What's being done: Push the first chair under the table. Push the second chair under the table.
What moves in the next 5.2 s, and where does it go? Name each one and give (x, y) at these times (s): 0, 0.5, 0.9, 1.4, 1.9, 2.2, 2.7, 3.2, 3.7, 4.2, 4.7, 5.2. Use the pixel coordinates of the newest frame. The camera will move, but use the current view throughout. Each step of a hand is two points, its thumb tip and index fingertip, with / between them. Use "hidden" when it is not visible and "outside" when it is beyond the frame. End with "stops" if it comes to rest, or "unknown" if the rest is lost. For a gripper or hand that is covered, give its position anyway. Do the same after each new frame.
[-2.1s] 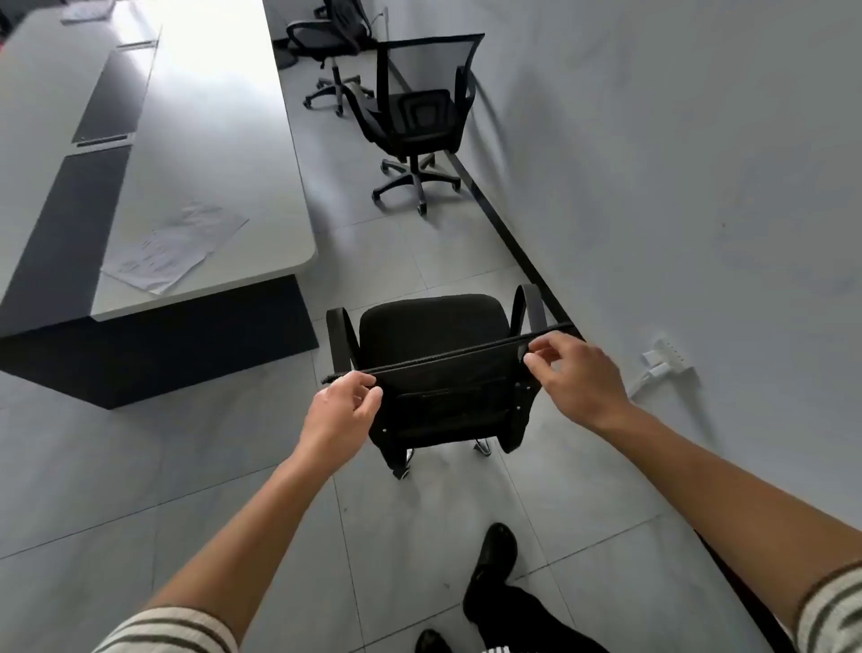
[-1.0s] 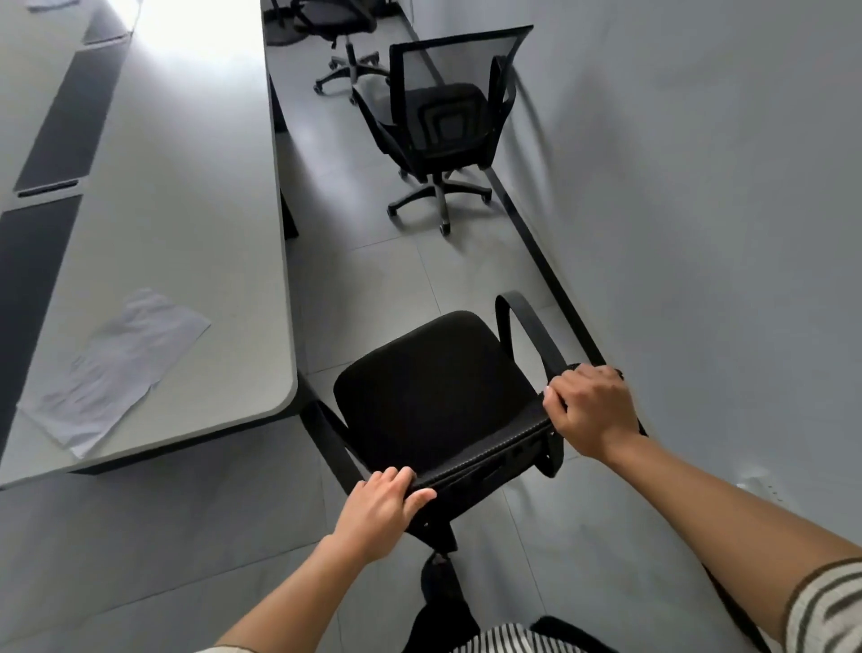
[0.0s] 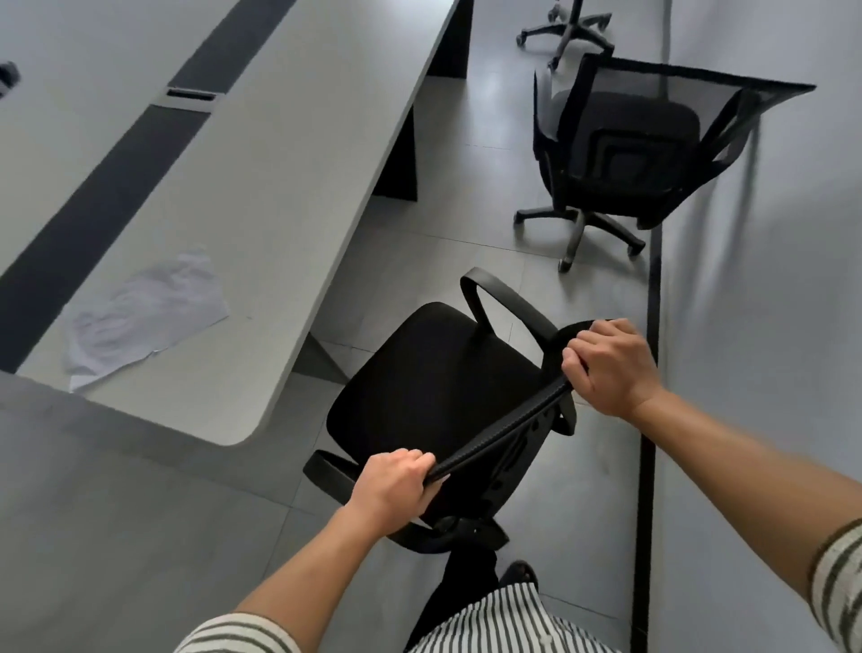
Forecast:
black mesh office chair: (447, 415) (509, 311) (512, 268) (433, 246) (424, 248) (409, 236) (408, 213) (401, 234) (395, 201) stops
black mesh office chair: (630, 151) (630, 151) (630, 151) (630, 151) (630, 151) (630, 151) (630, 151) (630, 151) (630, 151) (630, 151) (614, 166) (609, 126)
left hand: (445, 476)/(420, 482) (470, 320)/(449, 326) (481, 269)/(466, 279) (443, 231)/(437, 240) (382, 200)/(377, 209) (377, 182)/(370, 190) (390, 170)/(386, 171) (386, 180)/(378, 186) (442, 109)/(438, 109) (604, 30)/(598, 31) (621, 36)/(606, 56) outside/(606, 11)
right hand: (572, 342)/(585, 366) (622, 256)/(631, 282) (609, 182)/(618, 206) (514, 121)/(526, 136) (435, 85)/(449, 102) (408, 73)/(421, 86) (417, 61)/(431, 73) (411, 76)/(418, 90) (550, 99)/(548, 100) (721, 27)/(714, 29) (719, 55)/(720, 69) outside/(711, 21)

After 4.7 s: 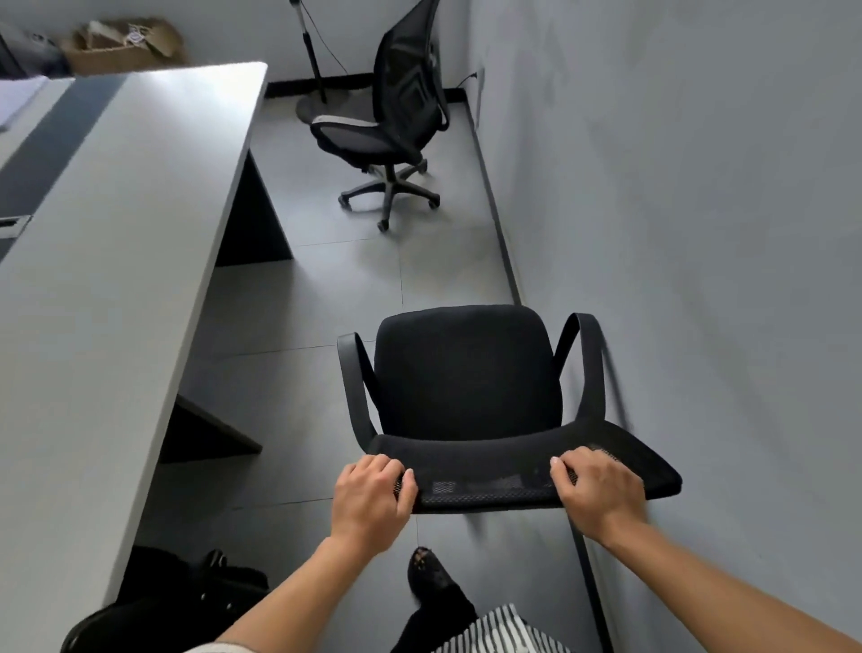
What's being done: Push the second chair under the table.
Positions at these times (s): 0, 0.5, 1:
black mesh office chair: (478, 411) (446, 305) (393, 212)
left hand: (411, 472)/(401, 490) (393, 349)/(388, 367) (364, 258)/(366, 276)
right hand: (559, 458)/(569, 485) (519, 332)/(530, 356) (453, 212)/(465, 230)

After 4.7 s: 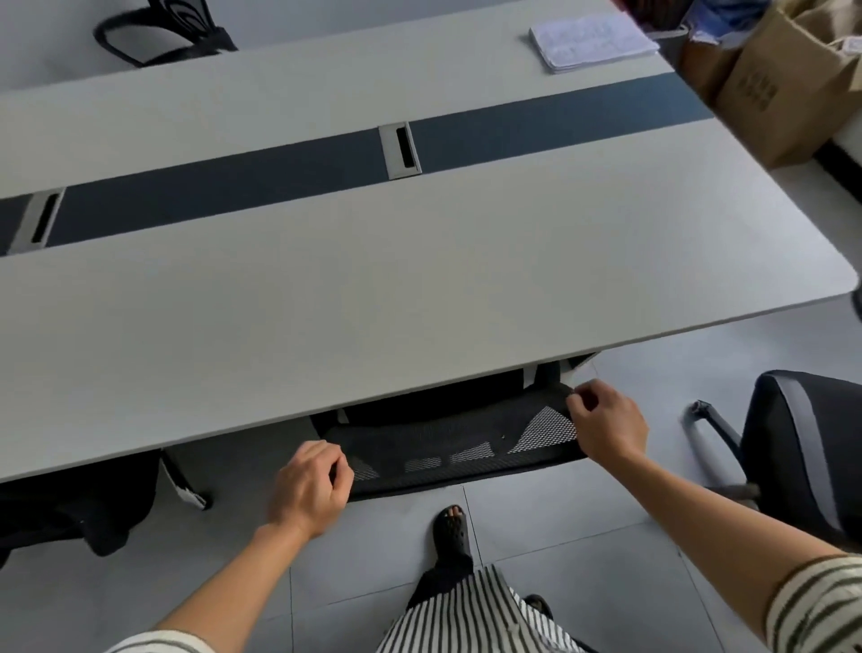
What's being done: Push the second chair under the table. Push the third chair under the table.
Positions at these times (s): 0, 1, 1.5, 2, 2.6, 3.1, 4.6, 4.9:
black mesh office chair: (808, 451) (808, 451) (808, 451) outside outside outside outside outside
left hand: (342, 458)/(338, 475) outside outside outside outside outside outside outside
right hand: (577, 397)/(576, 396) outside outside outside outside outside outside outside

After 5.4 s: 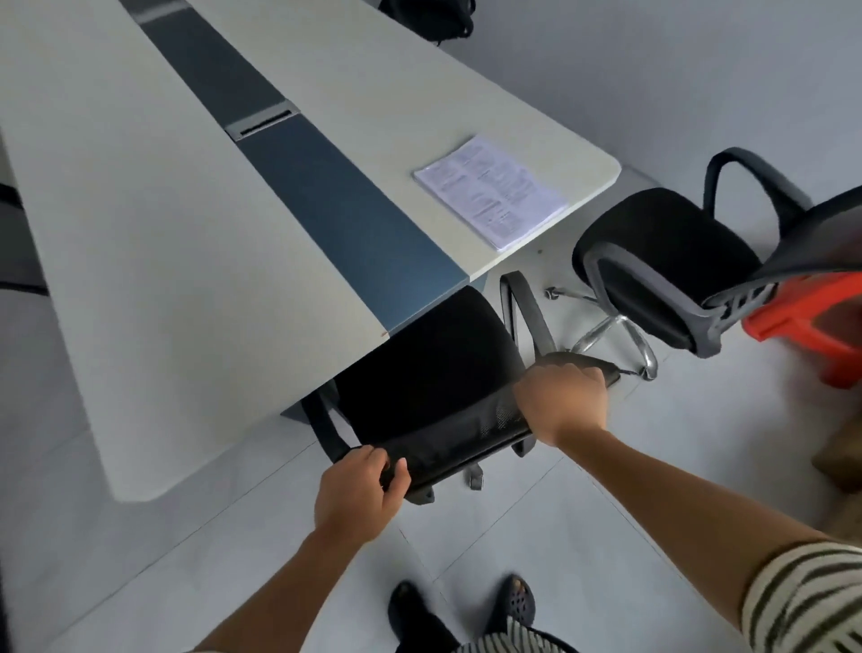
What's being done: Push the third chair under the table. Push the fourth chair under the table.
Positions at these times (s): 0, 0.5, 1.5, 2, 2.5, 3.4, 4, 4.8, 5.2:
black mesh office chair: (438, 397) (426, 389) (581, 135) stops
black mesh office chair: (694, 263) (694, 263) (694, 263) (694, 263) (700, 266) (691, 218) (652, 148) (627, 82) (598, 59)
left hand: (402, 460)/(382, 485) (441, 446)/(416, 455) (701, 377)/(695, 374) (851, 264)/(848, 268) outside outside/(857, 169) (786, 59)/(761, 87) (707, 8)/(697, 26) outside/(657, 9)
right hand: (525, 381)/(536, 403) (532, 349)/(542, 366) (812, 415)/(813, 401) outside outside outside (796, 45)/(808, 54) outside outside

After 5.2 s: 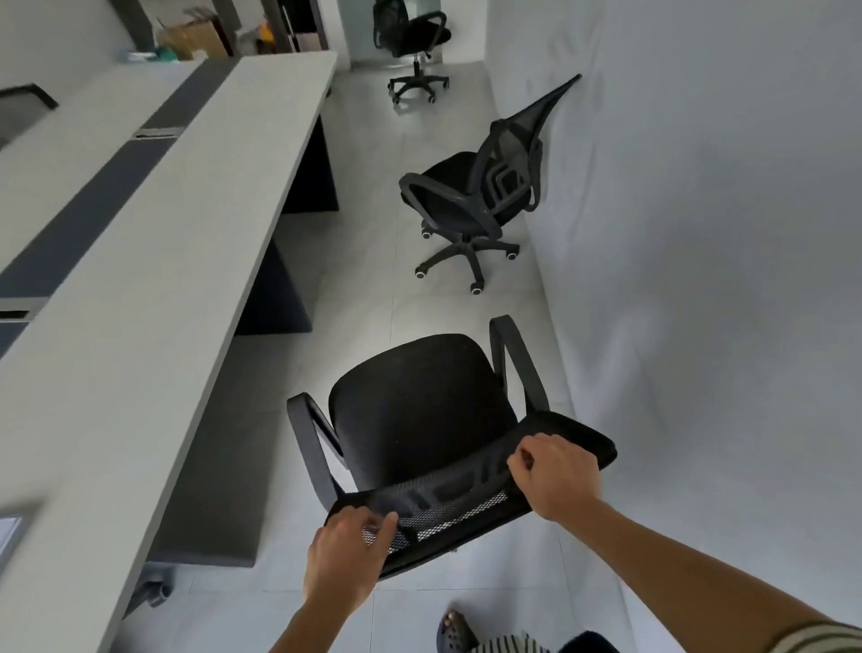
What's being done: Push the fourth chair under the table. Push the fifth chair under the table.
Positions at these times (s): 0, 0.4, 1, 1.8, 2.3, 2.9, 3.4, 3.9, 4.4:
black mesh office chair: (438, 444) (410, 398) (347, 386) (295, 392) (291, 387) (278, 378) (275, 291) stops
left hand: (393, 509)/(383, 523) (421, 422)/(412, 437) (383, 350)/(387, 371) (228, 348)/(238, 365) (208, 340)/(219, 355) (221, 337)/(227, 341) (378, 228)/(381, 231) (445, 169)/(448, 166) (503, 98)/(502, 101)
right hand: (513, 444)/(524, 460) (488, 326)/(502, 342) (391, 258)/(402, 267) (256, 258)/(272, 259) (242, 252)/(253, 253) (304, 261)/(293, 253) (466, 227)/(462, 218) (530, 179)/(528, 168) (543, 109)/(543, 110)

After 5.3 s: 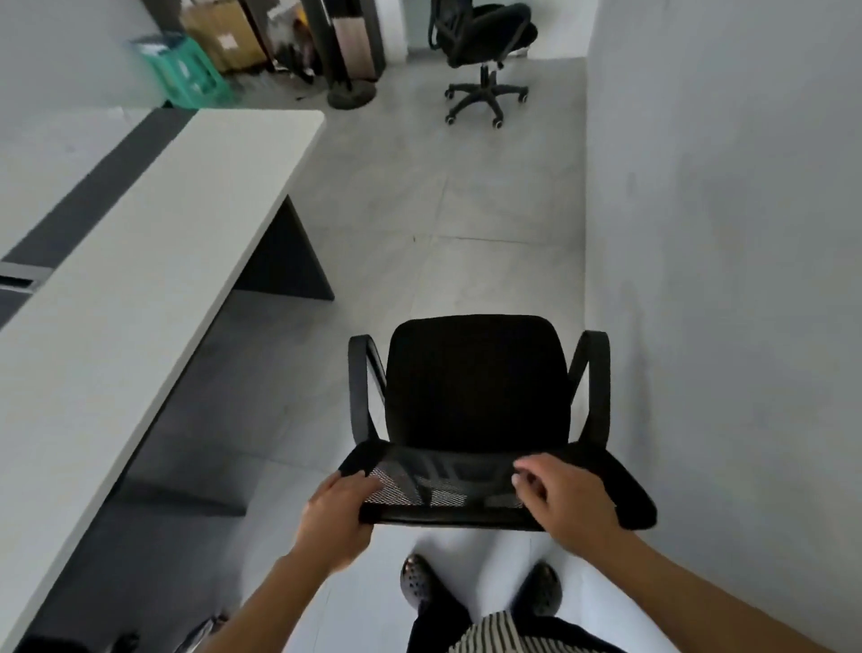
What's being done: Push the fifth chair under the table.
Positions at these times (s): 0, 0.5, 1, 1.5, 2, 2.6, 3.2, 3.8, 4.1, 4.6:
black mesh office chair: (478, 424) (453, 421) (382, 394) (326, 375) (304, 365) (312, 369) (302, 356) (290, 358) (278, 345) (278, 345)
left hand: (365, 512)/(386, 475) (318, 535)/(336, 490) (226, 487)/(242, 456) (168, 458)/(179, 427) (171, 408)/(163, 407) (178, 360)/(180, 378) (177, 314)/(194, 339) (184, 325)/(188, 340) (222, 256)/(227, 259) (370, 179)/(373, 174)
right hand: (517, 475)/(516, 470) (453, 476)/(469, 489) (350, 427)/(369, 441) (277, 377)/(298, 387) (252, 321)/(271, 325) (260, 260)/(272, 269) (238, 235)/(250, 240) (246, 236)/(249, 234) (342, 214)/(338, 212) (499, 153)/(497, 148)

